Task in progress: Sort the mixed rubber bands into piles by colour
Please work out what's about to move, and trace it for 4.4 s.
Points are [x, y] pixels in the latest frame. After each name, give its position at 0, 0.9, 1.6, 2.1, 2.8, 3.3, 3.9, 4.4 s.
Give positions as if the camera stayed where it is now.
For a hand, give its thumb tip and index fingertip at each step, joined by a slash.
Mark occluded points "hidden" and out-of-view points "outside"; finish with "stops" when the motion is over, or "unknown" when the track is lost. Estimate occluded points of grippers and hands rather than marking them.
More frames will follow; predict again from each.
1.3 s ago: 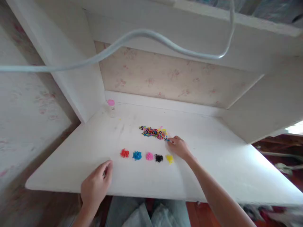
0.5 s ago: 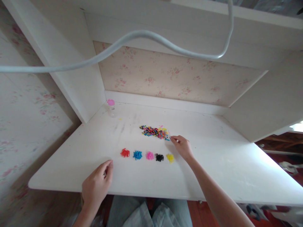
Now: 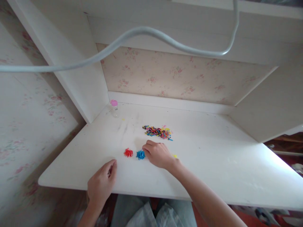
blue rubber band: hidden hidden [170, 140] [170, 140] [170, 140] [171, 138] [171, 137] [155, 131]
left hand: [115, 164]/[114, 161] [115, 165]/[115, 162] [169, 144]/[167, 144] [167, 139]/[165, 139] [169, 139]/[167, 140] [169, 137]/[168, 140] [170, 135]/[170, 137] [155, 133]/[153, 133]
right hand: [145, 150]/[145, 153] [159, 143]/[157, 146] [184, 143]/[181, 143] [183, 143]/[179, 143] stops

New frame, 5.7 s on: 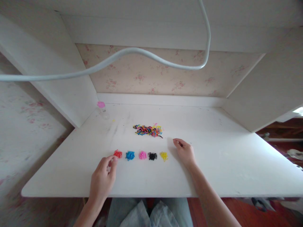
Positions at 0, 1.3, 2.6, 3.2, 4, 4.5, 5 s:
black rubber band: [161, 137] [153, 153] hidden hidden hidden hidden hidden
left hand: [115, 160]/[114, 158] [109, 163]/[109, 165] [113, 166]/[114, 166] [113, 167]/[114, 167] [137, 138]/[137, 139] [140, 133]/[139, 134] [138, 132]/[139, 131]
right hand: [175, 141]/[173, 141] [156, 154]/[153, 157] [148, 155]/[145, 158] [146, 154]/[145, 156] [177, 142]/[174, 144] stops

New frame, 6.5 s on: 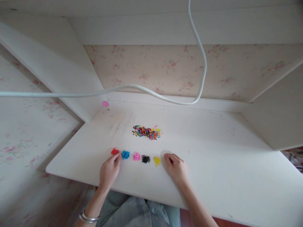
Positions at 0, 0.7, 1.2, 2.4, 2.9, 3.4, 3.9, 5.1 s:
blue rubber band: hidden [161, 138] [159, 136] [124, 154] hidden hidden hidden hidden
left hand: [121, 156]/[121, 155] [120, 157]/[122, 154] [117, 159]/[120, 157] [105, 156]/[109, 154] [107, 157]/[110, 154] [106, 156]/[109, 154] [130, 137]/[131, 137] [131, 132]/[131, 133]
right hand: [167, 156]/[164, 157] [162, 140]/[161, 138] [160, 138]/[159, 138] [125, 156]/[126, 157] [132, 156]/[132, 158] [166, 159]/[165, 160] stops

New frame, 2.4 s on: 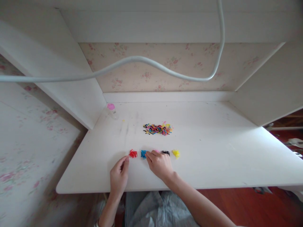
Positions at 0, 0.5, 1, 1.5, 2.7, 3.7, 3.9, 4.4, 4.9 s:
black rubber band: hidden hidden [146, 130] [146, 130] [147, 130] [175, 148] hidden hidden hidden
left hand: [128, 160]/[129, 157] [129, 160]/[130, 157] [128, 159]/[127, 157] [148, 136]/[147, 136] [147, 131]/[146, 132] [175, 147]/[175, 149] [178, 150]/[177, 153] [166, 142]/[168, 140] [125, 157]/[124, 156]
right hand: [148, 155]/[147, 157] [157, 153]/[154, 156] [187, 150]/[184, 152] [186, 150]/[182, 152] [186, 149]/[182, 152] [187, 150]/[182, 152] [187, 150]/[182, 153] [187, 151]/[182, 152] [177, 133]/[174, 133]

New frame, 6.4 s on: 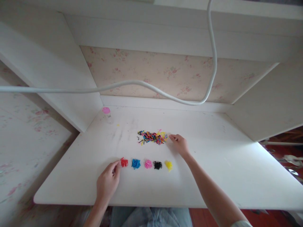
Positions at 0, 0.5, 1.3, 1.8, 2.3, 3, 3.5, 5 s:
yellow rubber band: [169, 136] [170, 136] [170, 164] hidden hidden hidden hidden hidden
yellow rubber band: [143, 143] [143, 143] [143, 143] [143, 143] [143, 145] [151, 152] [167, 163] hidden
left hand: [120, 165]/[120, 162] [120, 165]/[120, 162] [120, 165]/[120, 163] [121, 162]/[121, 161] [144, 147]/[141, 147] [150, 155]/[149, 155] [168, 165]/[166, 167] [116, 164]/[116, 163]
right hand: [170, 136]/[169, 137] [172, 136]/[171, 136] [176, 169]/[169, 166] [177, 170]/[172, 166] [182, 163]/[178, 162] [181, 162]/[177, 162] [182, 163]/[177, 162] [169, 141]/[167, 141]

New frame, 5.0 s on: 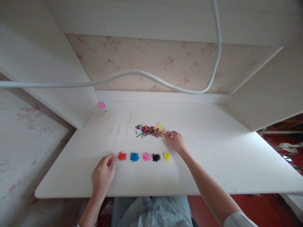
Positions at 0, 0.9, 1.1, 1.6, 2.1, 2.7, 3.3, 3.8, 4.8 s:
yellow rubber band: [165, 133] [166, 132] [168, 131] [169, 140] [168, 155] hidden hidden hidden hidden
left hand: [114, 158]/[114, 157] [115, 158]/[114, 156] [115, 158]/[115, 156] [115, 158]/[115, 156] [115, 158]/[115, 156] [124, 150]/[124, 149] [140, 135]/[139, 136] [137, 135]/[138, 137] [142, 134]/[142, 133]
right hand: [167, 134]/[165, 134] [167, 132]/[165, 133] [169, 131]/[168, 133] [171, 141]/[170, 142] [171, 157]/[168, 155] [175, 155]/[171, 156] stops

